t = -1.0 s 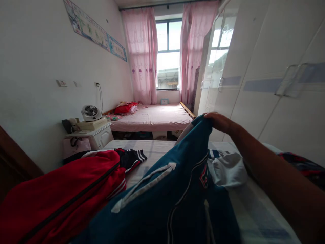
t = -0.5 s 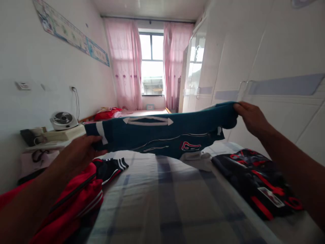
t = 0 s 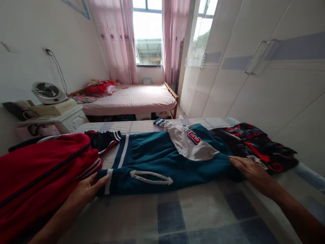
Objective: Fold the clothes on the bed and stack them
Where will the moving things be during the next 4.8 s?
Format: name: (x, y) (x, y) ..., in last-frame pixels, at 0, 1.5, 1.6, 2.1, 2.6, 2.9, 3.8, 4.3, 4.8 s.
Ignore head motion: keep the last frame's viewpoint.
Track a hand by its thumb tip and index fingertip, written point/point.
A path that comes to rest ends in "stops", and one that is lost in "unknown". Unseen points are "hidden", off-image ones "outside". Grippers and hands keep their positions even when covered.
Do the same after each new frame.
left hand: (112, 175)/(110, 175) (136, 133)/(137, 131) (142, 136)/(143, 132) (161, 123)/(158, 120) (174, 129)/(175, 125) (170, 123)/(169, 122) (122, 160)/(125, 158) (124, 155)/(128, 153) (111, 173)/(111, 173)
right hand: (229, 162)/(225, 162) (197, 157)/(192, 156) (196, 157)/(191, 157) (195, 158)/(190, 158) (195, 159)/(190, 159) (195, 159)/(190, 159) (204, 158)/(198, 153) (203, 157)/(200, 157) (207, 161)/(204, 161)

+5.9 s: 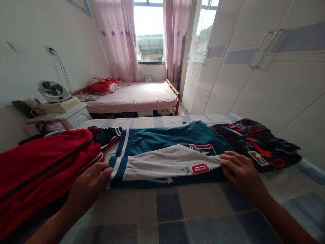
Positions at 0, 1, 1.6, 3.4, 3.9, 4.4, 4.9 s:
teal varsity jacket with white sleeves: (170, 157) (169, 161) (169, 157) (171, 162) (172, 164) (172, 162) (168, 163)
left hand: (104, 177)/(111, 174) (135, 133)/(139, 127) (128, 130)/(131, 129) (137, 141)/(137, 141) (138, 142)/(139, 142) (136, 141)/(136, 144) (133, 139)/(131, 143)
right hand: (223, 169)/(218, 167) (196, 126)/(195, 119) (202, 122)/(199, 121) (230, 159)/(219, 157) (215, 139)/(204, 136) (209, 130)/(206, 134) (202, 132)/(201, 136)

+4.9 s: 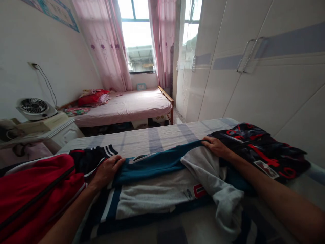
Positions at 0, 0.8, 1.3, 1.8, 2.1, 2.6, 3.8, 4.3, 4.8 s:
teal varsity jacket with white sleeves: (168, 184) (165, 183) (166, 182) (167, 181) (173, 184) (175, 179) (172, 178) (172, 176) (170, 180)
left hand: (124, 159)/(123, 163) (108, 175)/(118, 164) (117, 182)/(121, 170) outside/(218, 216) (182, 199)/(174, 181) (129, 208)/(131, 194) (173, 196)/(181, 186) (187, 199)/(183, 204) (135, 184)/(135, 169)
right hand: (201, 142)/(200, 146) (203, 151)/(198, 151) (203, 151)/(198, 151) (222, 162)/(209, 156) (222, 165)/(208, 157) (214, 164)/(206, 158) (207, 148)/(203, 150) (210, 147)/(207, 149) (203, 149)/(202, 152)

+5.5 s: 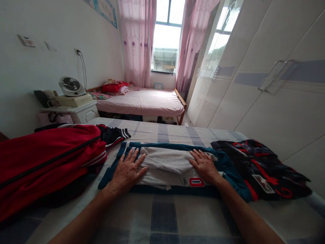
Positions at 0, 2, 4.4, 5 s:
teal varsity jacket with white sleeves: (170, 167) (157, 160) hidden hidden
left hand: (146, 167)/(146, 154) (162, 169)/(169, 164) unknown
right hand: (190, 161)/(189, 153) (164, 158)/(164, 145) unknown

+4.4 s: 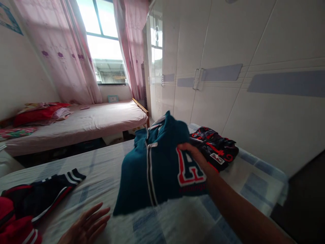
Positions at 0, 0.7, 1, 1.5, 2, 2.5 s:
red zip jacket with striped trim: (13, 224) (13, 224) (13, 224) (13, 224) hidden (107, 208)

